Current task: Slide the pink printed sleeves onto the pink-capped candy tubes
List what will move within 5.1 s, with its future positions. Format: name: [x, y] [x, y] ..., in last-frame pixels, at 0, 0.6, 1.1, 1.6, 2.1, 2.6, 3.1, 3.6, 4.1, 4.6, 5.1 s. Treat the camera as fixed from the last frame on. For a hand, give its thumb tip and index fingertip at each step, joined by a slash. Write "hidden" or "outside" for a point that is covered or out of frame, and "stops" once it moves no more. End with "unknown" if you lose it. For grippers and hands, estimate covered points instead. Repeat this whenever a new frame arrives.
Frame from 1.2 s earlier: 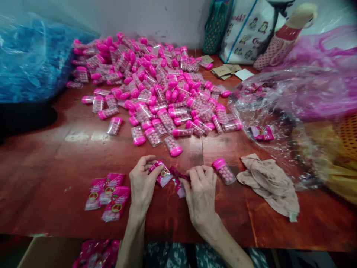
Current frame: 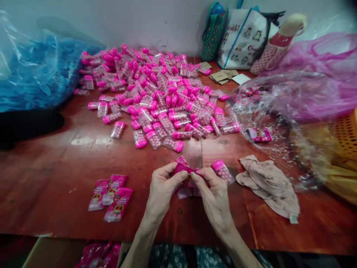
pink printed sleeve: [184, 171] [183, 177] [182, 178] [181, 178] [180, 183] [181, 183] [176, 177] [173, 175] [178, 175] [181, 178] [179, 172]
pink-capped candy tube: [223, 172] [223, 172] [223, 172] [223, 172] [223, 172] [223, 172] [223, 172] [221, 172] [212, 183] [207, 187] [213, 180]
left hand: [185, 172]/[185, 167] [186, 174]/[185, 175] [183, 175]/[183, 180] [176, 181]/[170, 177] [174, 178]/[182, 180] [175, 180]/[177, 184] [166, 171]/[166, 170] [164, 170]/[164, 169] [171, 171]/[172, 169] [174, 170]/[177, 168] [174, 170]/[172, 169]
right hand: [194, 174]/[192, 183] [190, 177]/[191, 193] [187, 181]/[187, 188] [191, 177]/[191, 193] [188, 180]/[187, 183] [191, 178]/[190, 186] [212, 174]/[210, 184] [218, 175]/[220, 172] [206, 187]/[208, 183] [203, 190]/[202, 188] [210, 183]/[210, 175]

